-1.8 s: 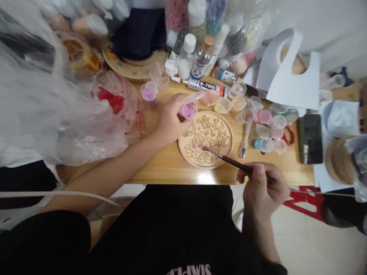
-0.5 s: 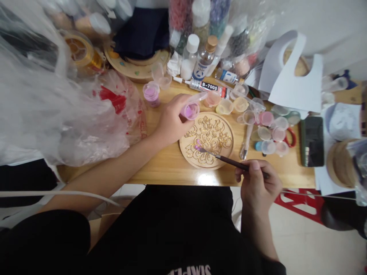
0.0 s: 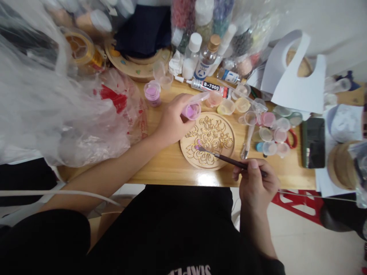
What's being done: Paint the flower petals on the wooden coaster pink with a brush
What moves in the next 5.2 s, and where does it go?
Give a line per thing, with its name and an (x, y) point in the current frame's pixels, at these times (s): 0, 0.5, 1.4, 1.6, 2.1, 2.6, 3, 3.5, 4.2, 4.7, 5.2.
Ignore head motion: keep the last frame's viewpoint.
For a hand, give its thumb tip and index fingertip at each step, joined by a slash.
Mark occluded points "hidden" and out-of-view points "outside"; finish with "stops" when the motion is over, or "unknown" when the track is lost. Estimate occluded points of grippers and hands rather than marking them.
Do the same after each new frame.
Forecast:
dark-handled painting spatula brush: (232, 161) (236, 159) (233, 129) (236, 129) (242, 131) (243, 161) (237, 162) (234, 160) stops
right hand: (250, 159)/(241, 166) (263, 160)/(251, 166) (259, 128)/(241, 135) (258, 126)/(241, 134) (271, 131)/(252, 137) (265, 159)/(258, 167) (253, 161)/(248, 166) (249, 158)/(245, 164) stops

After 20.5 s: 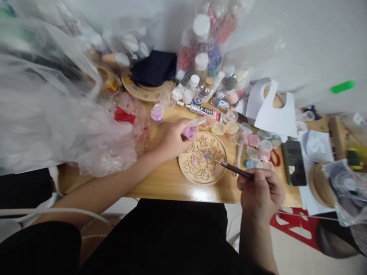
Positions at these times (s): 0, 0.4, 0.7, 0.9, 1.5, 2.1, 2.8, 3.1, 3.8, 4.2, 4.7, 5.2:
dark-handled painting spatula brush: (236, 170) (224, 148) (219, 144) (225, 144) (225, 142) (234, 161) (228, 168) (227, 167) (228, 171) stops
right hand: (256, 169)/(249, 176) (231, 152)/(229, 151) (226, 143)/(223, 149) (237, 140)/(231, 148) (239, 137)/(231, 144) (252, 158)/(248, 164) (240, 164)/(239, 171) (239, 165)/(238, 170) (238, 170)/(237, 174) (237, 168)/(237, 172) (240, 172)/(238, 175) (239, 172)/(238, 175)

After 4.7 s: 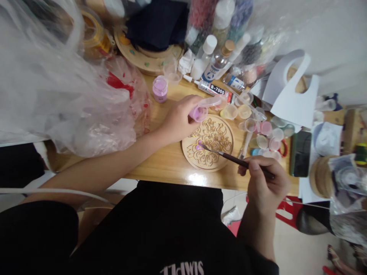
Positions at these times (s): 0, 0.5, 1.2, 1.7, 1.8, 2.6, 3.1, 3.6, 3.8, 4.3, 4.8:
dark-handled painting spatula brush: (237, 160) (236, 161) (239, 161) (242, 140) (240, 132) (232, 128) (235, 128) (236, 128) (236, 129) (238, 131) (231, 127)
right hand: (249, 161)/(247, 165) (248, 161)/(246, 165) (253, 161)/(251, 165) (267, 140)/(259, 147) (262, 133)/(256, 139) (240, 127)/(238, 131) (246, 123)/(242, 130) (245, 128)/(246, 129) (241, 132)/(244, 131) (244, 133)/(243, 133) (241, 124)/(238, 129)

